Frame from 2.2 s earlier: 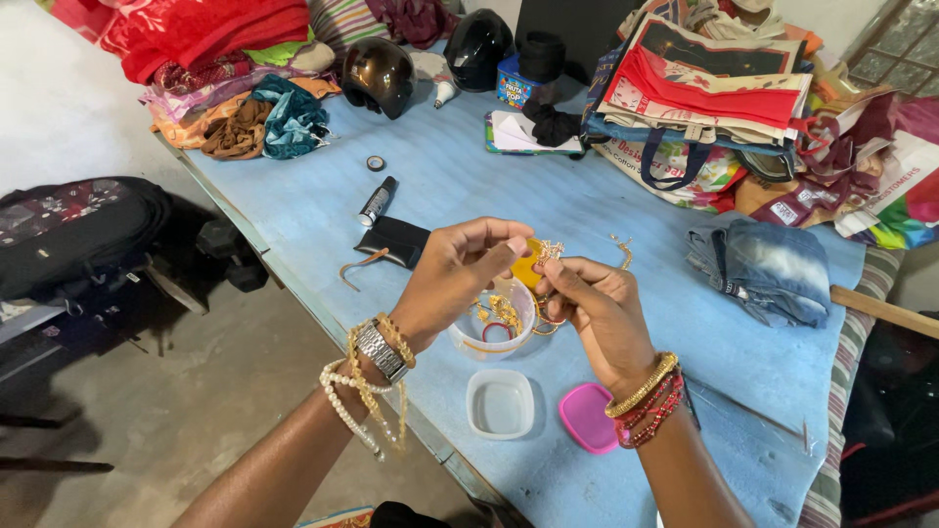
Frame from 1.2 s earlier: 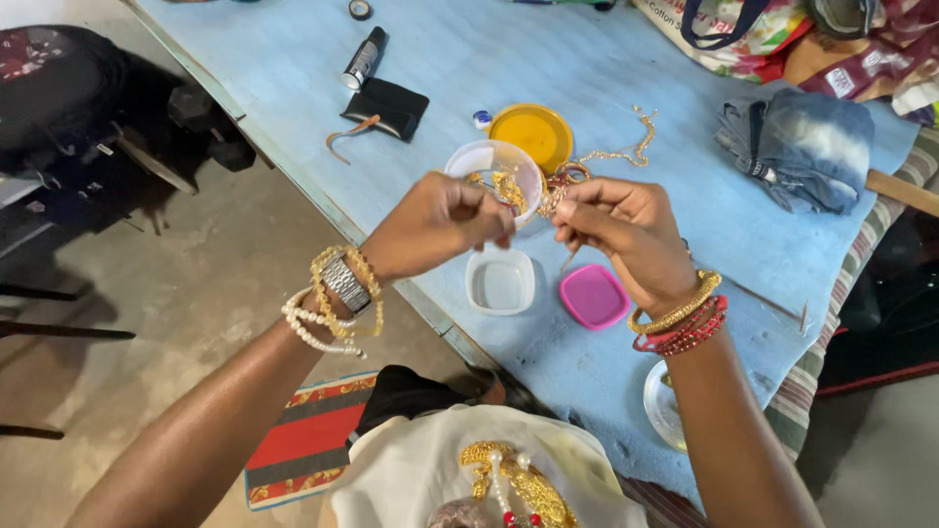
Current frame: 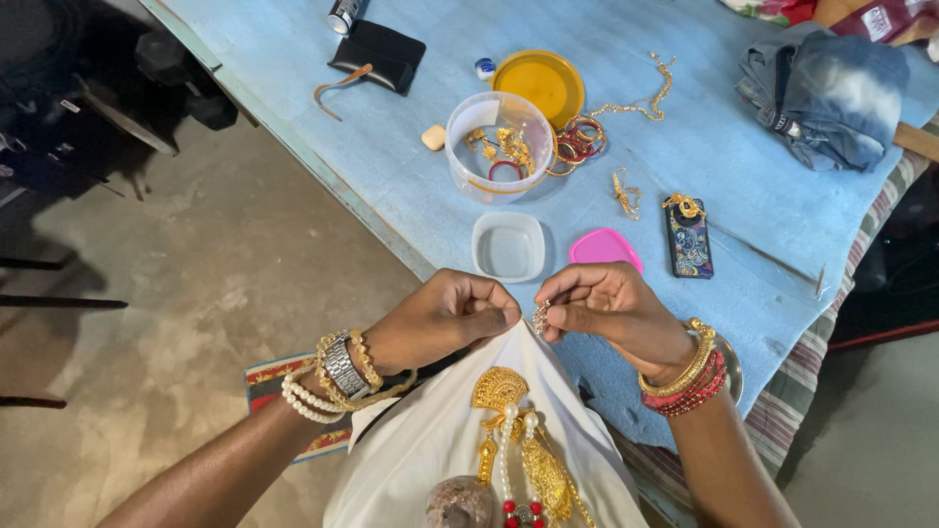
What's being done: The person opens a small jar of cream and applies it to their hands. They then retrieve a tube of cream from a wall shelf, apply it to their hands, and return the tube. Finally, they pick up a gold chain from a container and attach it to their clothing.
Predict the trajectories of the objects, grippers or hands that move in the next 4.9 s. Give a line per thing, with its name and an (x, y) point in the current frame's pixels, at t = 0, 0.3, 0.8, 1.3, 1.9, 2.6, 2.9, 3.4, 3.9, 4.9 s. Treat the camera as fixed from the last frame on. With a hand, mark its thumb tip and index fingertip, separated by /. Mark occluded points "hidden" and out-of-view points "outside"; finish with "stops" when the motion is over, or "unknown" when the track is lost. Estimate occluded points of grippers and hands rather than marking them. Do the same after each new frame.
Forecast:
sparkly stone-studded gold earring: (540, 317) (531, 326) (521, 341) (516, 341) (516, 348) (516, 353) (515, 354) (513, 365) (506, 402) (506, 402)
left hand: (511, 322)/(512, 332) (509, 325)/(510, 331) (503, 337)/(505, 337) (502, 348)/(506, 345) (502, 345)/(505, 344) (508, 347)/(512, 339) (502, 350)/(508, 341) (501, 359)/(505, 371) (455, 349)/(454, 358) (355, 162)/(371, 164)
right hand: (555, 317)/(539, 301) (550, 325)/(536, 308) (538, 343)/(534, 328) (529, 345)/(534, 339) (527, 364)/(535, 355) (527, 363)/(530, 351) (524, 356)/(533, 347) (524, 362)/(520, 341) (525, 342)/(509, 334) (501, 160)/(495, 156)

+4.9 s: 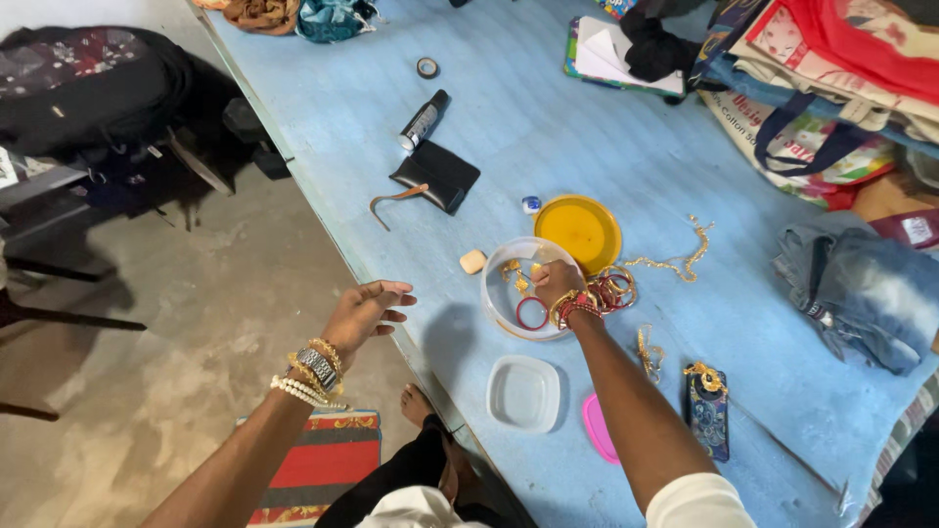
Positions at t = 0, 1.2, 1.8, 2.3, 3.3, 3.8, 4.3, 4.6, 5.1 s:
small gold dangling earring: (538, 273) (528, 332) (576, 407) (594, 418) outside outside outside outside outside
left hand: (397, 293)/(412, 293) (516, 320)/(522, 332) (571, 396)/(574, 397) (591, 403)/(594, 401) outside outside outside stops
right hand: (539, 284)/(533, 279) (540, 339)/(537, 331) (597, 418)/(586, 405) (607, 430)/(600, 411) (599, 523)/(584, 505) outside outside outside outside

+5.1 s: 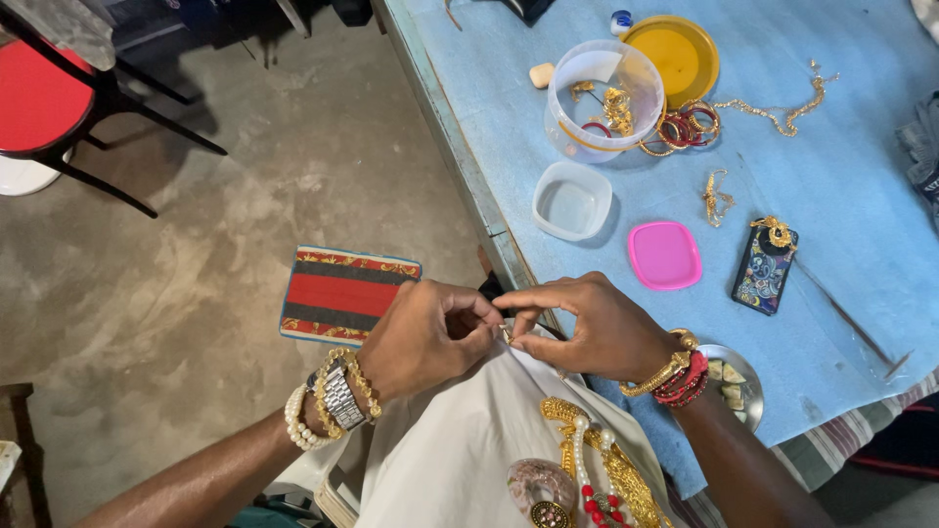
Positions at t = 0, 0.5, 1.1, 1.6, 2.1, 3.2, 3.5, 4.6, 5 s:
small gold dangling earring: (506, 334) (504, 336) (501, 341) (501, 339) (498, 348) (501, 352) (501, 359) (538, 348) (580, 280)
left hand: (487, 336)/(491, 333) (483, 337)/(484, 332) (486, 347)/(484, 354) (493, 352)/(491, 353) (486, 362)/(477, 360) (498, 370)/(495, 356) (500, 379)/(495, 360) (490, 345)/(499, 329) (558, 274)/(565, 274)
right hand: (521, 346)/(495, 303) (516, 346)/(512, 336) (513, 354)/(511, 340) (514, 350)/(513, 339) (511, 355)/(511, 343) (512, 365)/(506, 352) (515, 371)/(509, 357) (541, 351)/(538, 336) (586, 280)/(600, 259)

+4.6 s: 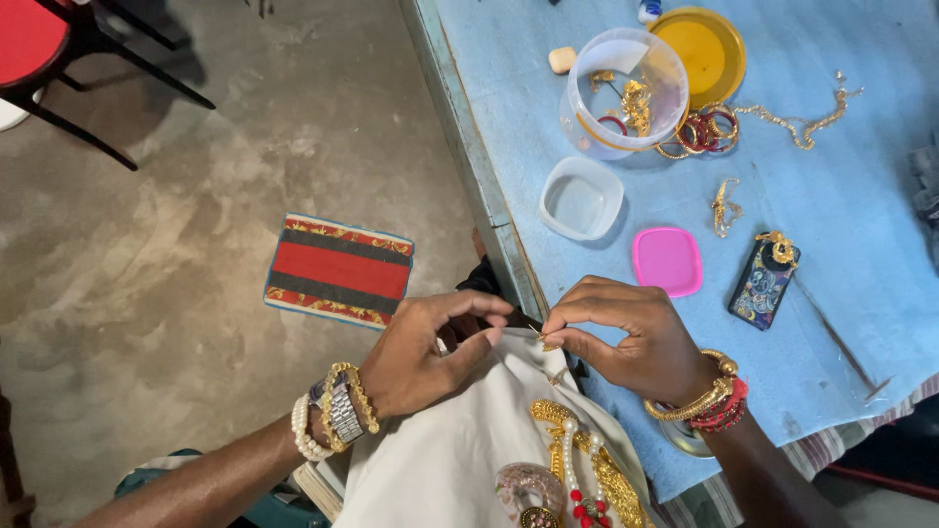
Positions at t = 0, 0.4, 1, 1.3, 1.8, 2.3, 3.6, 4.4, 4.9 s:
small gold dangling earring: (547, 342) (606, 279) (775, 236) (807, 248) (804, 245) (795, 244) (778, 244) (780, 259) (787, 258)
left hand: (497, 334)/(506, 318) (584, 271)/(589, 270) (762, 222)/(759, 203) (778, 243)/(788, 213) (779, 241)/(777, 224) (770, 241)/(764, 220) (760, 233)/(756, 215) (765, 253)/(763, 228) (750, 250)/(759, 210)
right hand: (549, 345)/(548, 329) (612, 279)/(631, 259) (751, 242)/(782, 209) (798, 248)/(810, 216) (801, 245)/(821, 213) (810, 242)/(827, 210) (793, 235)/(802, 208) (797, 253)/(814, 218) (786, 253)/(806, 222)

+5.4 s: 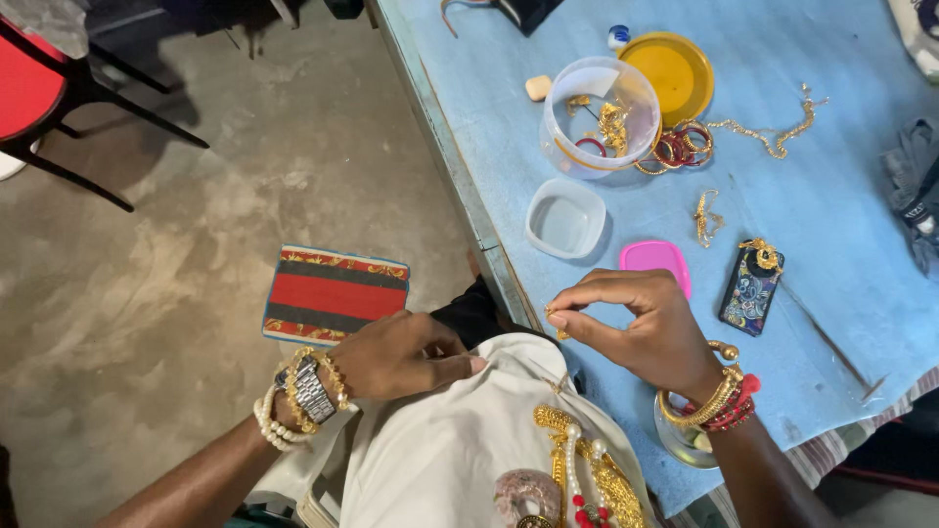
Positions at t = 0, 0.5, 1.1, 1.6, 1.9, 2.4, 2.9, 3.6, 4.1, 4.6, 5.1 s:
small gold dangling earring: (559, 326) (541, 344) (515, 366) (492, 362) (486, 359) (476, 353) (471, 361) (470, 369) (473, 384) (475, 390) (475, 396)
left hand: (477, 368)/(455, 376) (467, 328)/(452, 342) (477, 343)/(454, 373) (468, 370)/(472, 345) (464, 345)/(463, 322) (463, 353)/(467, 330) (461, 359)/(459, 327) (458, 371)/(447, 340) (461, 383)/(445, 375) (456, 390)/(445, 390) (458, 395)/(447, 398)
right hand: (564, 322)/(558, 308) (536, 337)/(533, 326) (524, 375)/(519, 359) (504, 374)/(499, 361) (496, 368)/(492, 355) (485, 363)/(482, 350) (478, 369)/(471, 340) (481, 382)/(477, 365) (490, 398)/(481, 382) (493, 404)/(485, 389) (492, 409)/(485, 392)

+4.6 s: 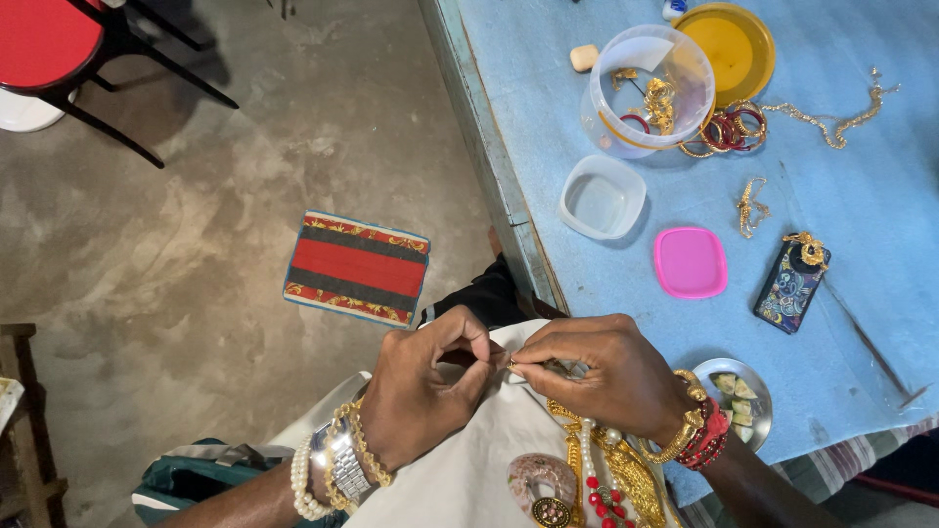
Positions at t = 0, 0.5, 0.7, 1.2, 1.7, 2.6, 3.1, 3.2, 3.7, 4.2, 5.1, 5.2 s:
small gold dangling earring: (508, 361) (507, 366) (507, 367) (528, 359) (518, 345) (550, 365) (501, 375) (498, 352) (508, 339) stops
left hand: (488, 359)/(478, 357) (490, 364)/(479, 365) (490, 363)/(482, 362) (500, 356)/(505, 335) (490, 345)/(500, 342) (480, 401)/(466, 380) (474, 354)/(463, 357) (473, 342)/(465, 347) (468, 321)/(468, 326) stops
right hand: (524, 376)/(517, 361) (523, 382)/(517, 364) (522, 381)/(516, 363) (526, 349)/(511, 335) (533, 340)/(522, 329) (550, 352)/(538, 351) (511, 372)/(502, 373) (507, 355)/(498, 356) (497, 326)/(492, 329) (484, 323)/(482, 319) (484, 329)/(484, 330) (486, 327)/(486, 327)

